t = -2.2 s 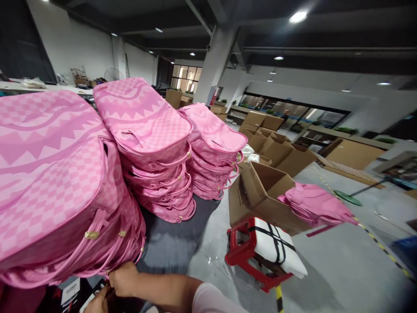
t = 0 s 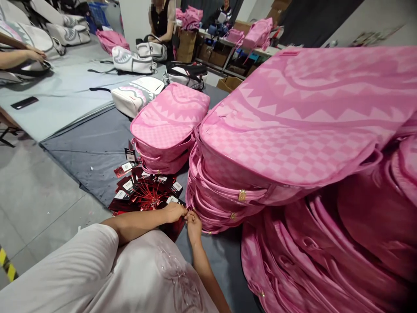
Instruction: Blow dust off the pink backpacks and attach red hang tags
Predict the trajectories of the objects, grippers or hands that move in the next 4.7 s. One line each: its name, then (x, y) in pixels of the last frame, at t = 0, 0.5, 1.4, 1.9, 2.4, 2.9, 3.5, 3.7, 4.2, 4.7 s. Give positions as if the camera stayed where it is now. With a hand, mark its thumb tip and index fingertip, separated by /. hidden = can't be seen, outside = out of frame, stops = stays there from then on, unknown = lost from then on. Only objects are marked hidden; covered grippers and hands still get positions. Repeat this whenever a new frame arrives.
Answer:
red and black hang tag: (175, 228) (176, 225) (193, 227) stops
red and black hang tag: hidden hidden hidden hidden (156, 189) (169, 188) (176, 198) (175, 197) (169, 194) (174, 197)
left hand: (181, 213)/(183, 215) (184, 213)/(185, 213) (151, 187)/(153, 190) (153, 190)/(154, 193) (158, 186)/(156, 188) (168, 178)/(170, 181) (180, 185)/(183, 189) (187, 186)/(184, 189) (179, 189)/(184, 184) (184, 191)/(183, 193)
right hand: (188, 212)/(186, 215) (187, 213)/(187, 214) (160, 192)/(158, 195) (158, 200)/(155, 201) (159, 187)/(163, 185) (183, 196)/(188, 189) (189, 196)/(188, 195) (191, 196)/(187, 199) (188, 192)/(187, 190) (187, 195)/(184, 194)

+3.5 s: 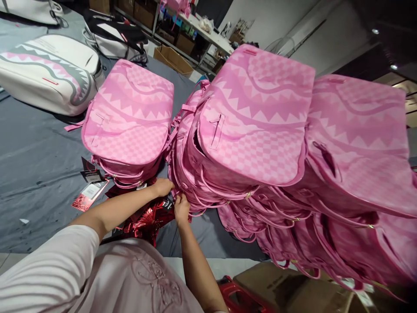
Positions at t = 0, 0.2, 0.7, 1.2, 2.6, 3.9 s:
red and black hang tag: (167, 203) (168, 203) (161, 204) (168, 205) (169, 203) (166, 184)
left hand: (168, 190)/(172, 192) (175, 188)/(172, 191) (168, 194)/(170, 187) (175, 195)/(174, 196) (172, 193)/(170, 197) (169, 193)/(168, 196)

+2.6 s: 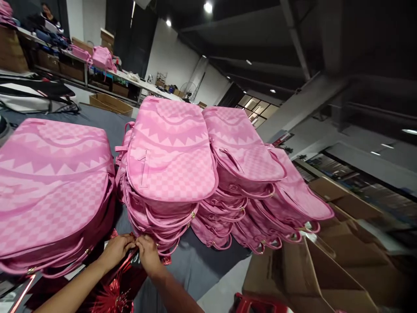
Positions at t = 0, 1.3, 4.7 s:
red and black hang tag: (132, 258) (123, 235) hidden

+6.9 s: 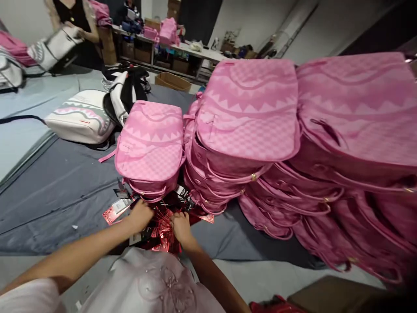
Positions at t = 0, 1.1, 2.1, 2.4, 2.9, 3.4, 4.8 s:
left hand: (148, 217)/(149, 218) (185, 190)/(192, 188) (191, 193)/(195, 194) (198, 192)/(203, 194) (196, 192)/(199, 193) stops
right hand: (171, 220)/(168, 221) (201, 193)/(201, 188) (202, 189)/(197, 188) (204, 191)/(196, 188) (201, 190)/(198, 193) (203, 195)/(198, 197) (200, 189)/(200, 191)

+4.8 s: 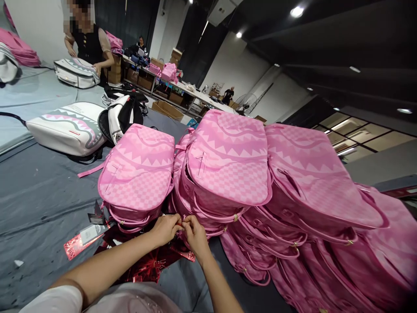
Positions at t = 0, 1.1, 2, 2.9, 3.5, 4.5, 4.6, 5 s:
red and black hang tag: (177, 237) (178, 233) (176, 234) (166, 220) (163, 217) (163, 217) (163, 217) hidden
red and black hang tag: hidden hidden hidden hidden hidden (153, 245) (154, 239) (163, 222)
left hand: (179, 225)/(180, 225) (181, 227)/(182, 226) (178, 227)/(179, 226) (148, 243)/(151, 245) (149, 248)/(147, 249) (156, 229)/(158, 232) (156, 224)/(158, 226) (168, 199)/(174, 192)
right hand: (185, 222)/(184, 224) (186, 221)/(184, 222) (184, 223)/(184, 223) (174, 236)/(171, 230) (154, 257)/(153, 255) (163, 230)/(160, 226) (167, 227)/(164, 222) (186, 192)/(185, 188)

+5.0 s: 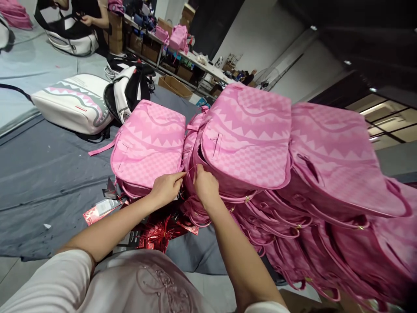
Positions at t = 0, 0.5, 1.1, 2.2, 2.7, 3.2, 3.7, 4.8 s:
red and black hang tag: (175, 200) (172, 196) (171, 195) (188, 198) (190, 195) (186, 194) (184, 197) (185, 201)
left hand: (180, 179)/(186, 173) (182, 177)/(191, 175) (190, 176)/(197, 176) (195, 182)/(199, 178) (194, 186)/(199, 186) (196, 180)/(197, 182) (192, 184)/(193, 186) (191, 184)/(195, 188)
right hand: (198, 174)/(197, 169) (203, 179)/(202, 174) (204, 178)/(204, 179) (202, 176)/(198, 175) (207, 183)/(193, 176) (201, 180)/(199, 183) (201, 184)/(197, 186) (199, 183)/(196, 185)

